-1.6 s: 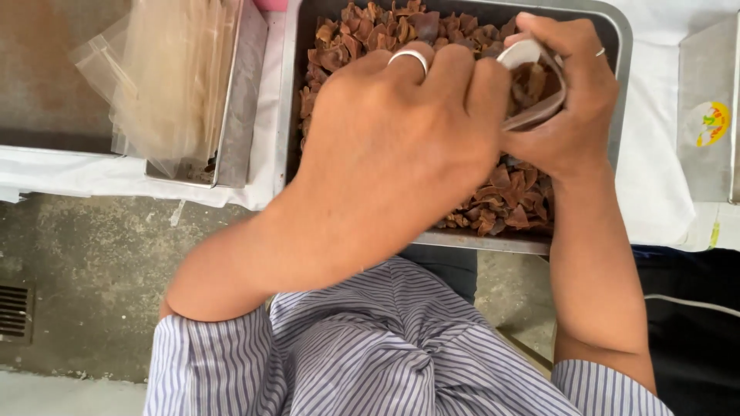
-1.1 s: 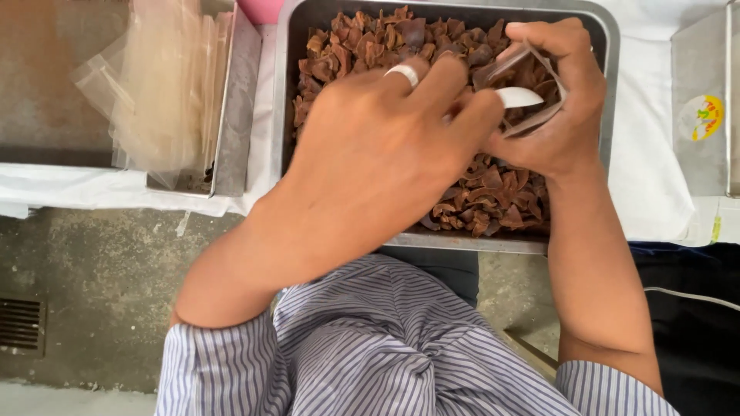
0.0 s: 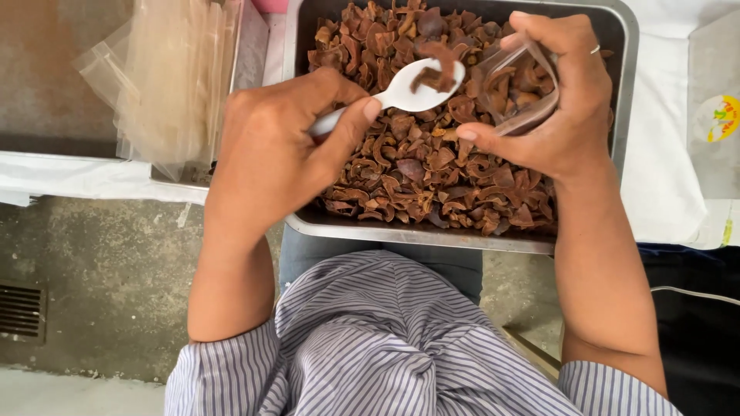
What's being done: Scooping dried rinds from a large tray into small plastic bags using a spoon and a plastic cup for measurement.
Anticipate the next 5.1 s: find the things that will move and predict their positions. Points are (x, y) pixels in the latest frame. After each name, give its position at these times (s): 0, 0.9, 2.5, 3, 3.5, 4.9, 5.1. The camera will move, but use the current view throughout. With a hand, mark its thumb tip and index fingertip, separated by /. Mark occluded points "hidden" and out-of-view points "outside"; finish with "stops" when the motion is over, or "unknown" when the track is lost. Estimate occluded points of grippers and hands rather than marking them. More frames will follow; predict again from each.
white plastic spoon: (399, 94) (518, 111) (39, 19) (128, 54) hidden (400, 65) (327, 113)
small clear plastic bag: (517, 86) (538, 97) (73, 89) (62, 62) hidden hidden hidden
small clear plastic bag: hidden hidden hidden hidden hidden (528, 80) (509, 80)
left hand: (376, 102)/(361, 116) (435, 99)/(447, 139) (53, 25)/(41, 47) (122, 75)/(111, 103) outside/(51, 164) (355, 93)/(359, 106) (301, 113)/(290, 150)
right hand: (460, 133)/(523, 24) (486, 117)/(538, 38) (508, 112)/(648, 6) (506, 100)/(613, 4) (506, 98)/outside (469, 114)/(561, 20) (461, 113)/(533, 26)

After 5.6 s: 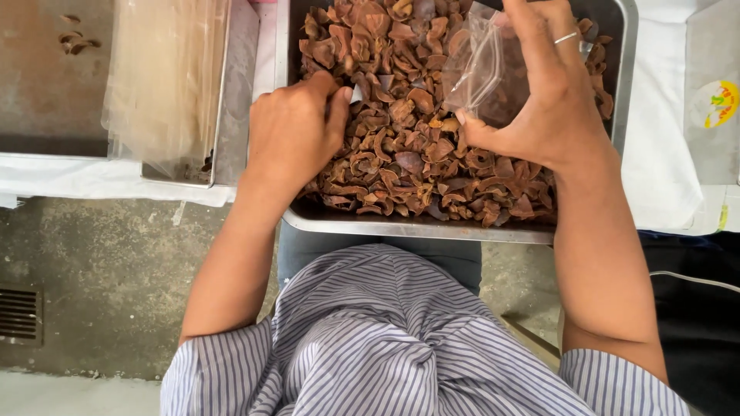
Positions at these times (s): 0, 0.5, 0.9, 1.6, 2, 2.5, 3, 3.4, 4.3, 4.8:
white plastic spoon: (354, 95) (361, 97) (438, 78) (370, 78) (383, 72) (396, 53) (520, 32) (362, 42) (385, 58) (442, 47)
small clear plastic bag: (486, 67) (483, 69) (484, 76) (491, 67) (494, 66) (512, 61) (515, 66) (502, 63) (506, 64) (519, 66)
left hand: (343, 92)/(325, 112) (353, 90)/(337, 115) (428, 81)/(405, 100) (350, 80)/(340, 89) (378, 71)/(363, 76) (371, 52)/(357, 69) (426, 48)/(445, 77) (343, 43)/(317, 51) (376, 54)/(359, 72) unknown
right hand: (464, 105)/outside (458, 110)/(495, 19) (458, 114)/(490, 13) (466, 97)/(512, 29) (468, 95)/(522, 23) (470, 99)/(548, 4) (463, 101)/(537, 14) (472, 90)/(548, 4) (465, 105)/(544, 1) (468, 100)/(536, 22)

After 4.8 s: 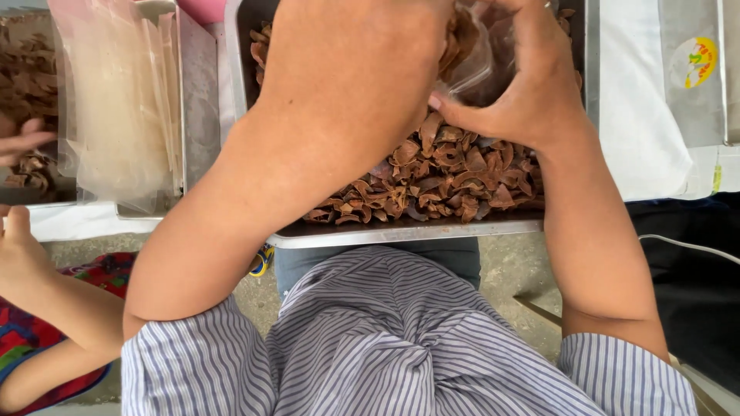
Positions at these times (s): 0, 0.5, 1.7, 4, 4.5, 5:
white plastic spoon: (382, 51) (454, 27) (299, 22) (417, 2) (366, 36) (337, 56)
small clear plastic bag: (474, 55) hidden (488, 44) (490, 44) (529, 30) (507, 40)

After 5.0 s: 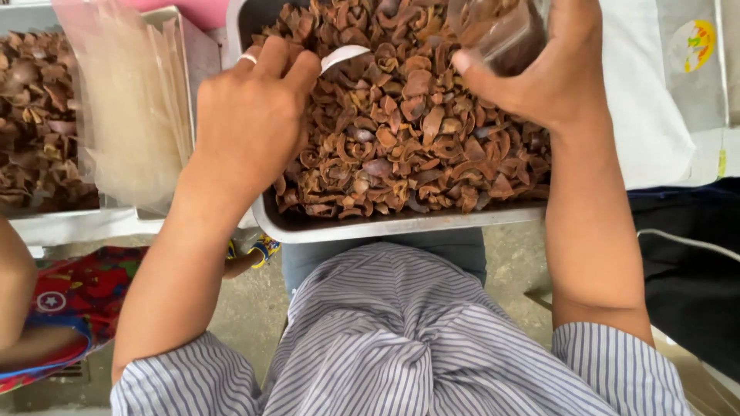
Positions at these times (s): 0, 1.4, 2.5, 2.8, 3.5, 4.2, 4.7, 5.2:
white plastic spoon: (335, 58) (402, 59) (388, 70) (358, 92) (464, 95) (446, 185) hidden hidden
small clear plastic bag: (499, 35) (467, 50) (466, 59) (461, 53) (517, 53) (460, 57) (86, 111) outside
left hand: (288, 91)/(298, 80) (358, 62)/(356, 77) (305, 75)/(342, 89) (279, 101)/(309, 121) (387, 99)/(410, 108) (419, 145)/(403, 94) unknown
right hand: (455, 59)/outside (433, 96)/(464, 3) (432, 87)/(460, 8) (432, 82)/(464, 5) (455, 101)/outside (501, 119)/outside (522, 113)/outside (508, 85)/outside

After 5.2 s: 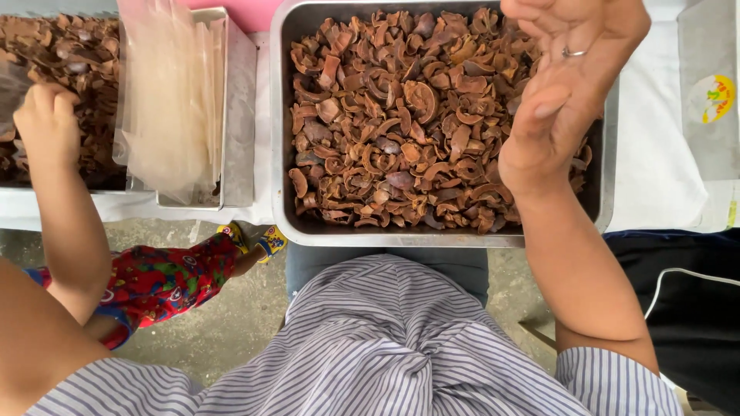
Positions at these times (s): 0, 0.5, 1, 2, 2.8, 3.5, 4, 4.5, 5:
white plastic spoon: hidden hidden (227, 83) (193, 131) (403, 56) (317, 86) (389, 87) (371, 89) (456, 83)
small clear plastic bag: (12, 92) (34, 120) (34, 120) hidden hidden hidden hidden hidden hidden
small clear plastic bag: hidden hidden hidden (275, 56) (567, 54) (483, 66) (491, 68) (487, 69) (481, 80)
left hand: (66, 90)/(74, 92) (92, 82)/(77, 80) (215, 104)/(177, 102) (206, 44)/(190, 51) (397, 60)/(381, 30) (299, 94)/(285, 100) (377, 83)/(376, 88) (351, 86)/(352, 98) (423, 76)/(425, 70)
right hand: (544, 105)/outside (508, 104)/(546, 7) (481, 98)/outside (463, 88)/outside (480, 113)/outside (452, 134)/(485, 30) (456, 113)/(490, 30) (455, 113)/(492, 33) (439, 141)/(478, 31)

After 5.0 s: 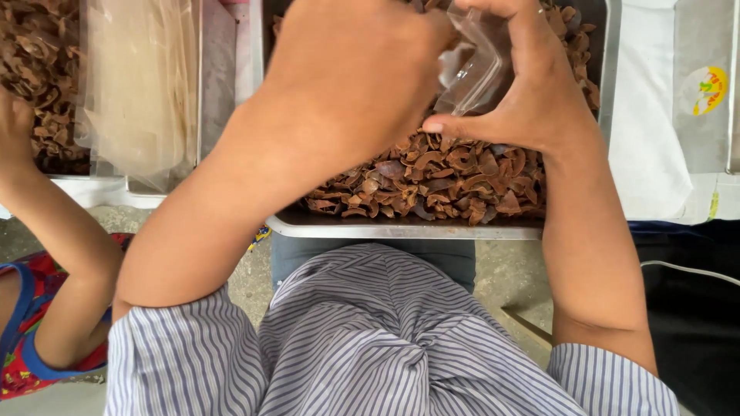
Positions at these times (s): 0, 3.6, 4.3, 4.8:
white plastic spoon: (449, 67) hidden (388, 83) hidden
small clear plastic bag: (474, 65) (495, 51) (498, 45) (529, 47)
left hand: (414, 59)/(415, 53) (374, 116)/(359, 110) (367, 88)/(347, 88) (434, 17)/(458, 65)
right hand: (428, 130)/(472, 11) (453, 78)/outside (462, 72)/(507, 3) (455, 85)/outside

